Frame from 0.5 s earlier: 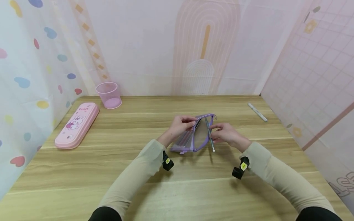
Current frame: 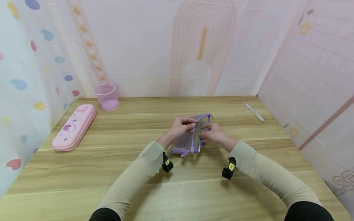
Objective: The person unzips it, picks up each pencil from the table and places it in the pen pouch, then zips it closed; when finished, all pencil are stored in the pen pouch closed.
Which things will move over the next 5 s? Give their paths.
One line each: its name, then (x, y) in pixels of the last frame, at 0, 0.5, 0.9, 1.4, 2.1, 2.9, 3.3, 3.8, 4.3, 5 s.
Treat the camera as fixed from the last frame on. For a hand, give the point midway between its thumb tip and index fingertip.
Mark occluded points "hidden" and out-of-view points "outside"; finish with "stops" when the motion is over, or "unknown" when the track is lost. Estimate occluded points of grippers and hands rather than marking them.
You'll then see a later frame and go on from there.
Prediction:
purple mesh pen pouch: (191, 136) (191, 136) (190, 136) (189, 139) (185, 134) (179, 132) (177, 132) (176, 132) (177, 133) (176, 135)
left hand: (187, 123) (186, 122) (183, 122) (182, 125) (181, 131) (170, 123) (178, 124) (202, 127) (202, 125) (191, 130)
right hand: (192, 132) (192, 129) (205, 133) (199, 127) (197, 127) (194, 126) (194, 127) (195, 127) (194, 130) (194, 132)

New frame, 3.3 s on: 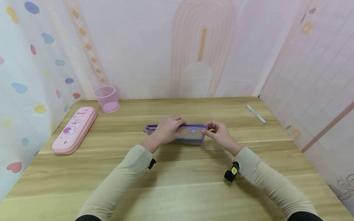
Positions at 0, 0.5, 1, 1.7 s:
left hand: (178, 126) (202, 129) (202, 128) (191, 132)

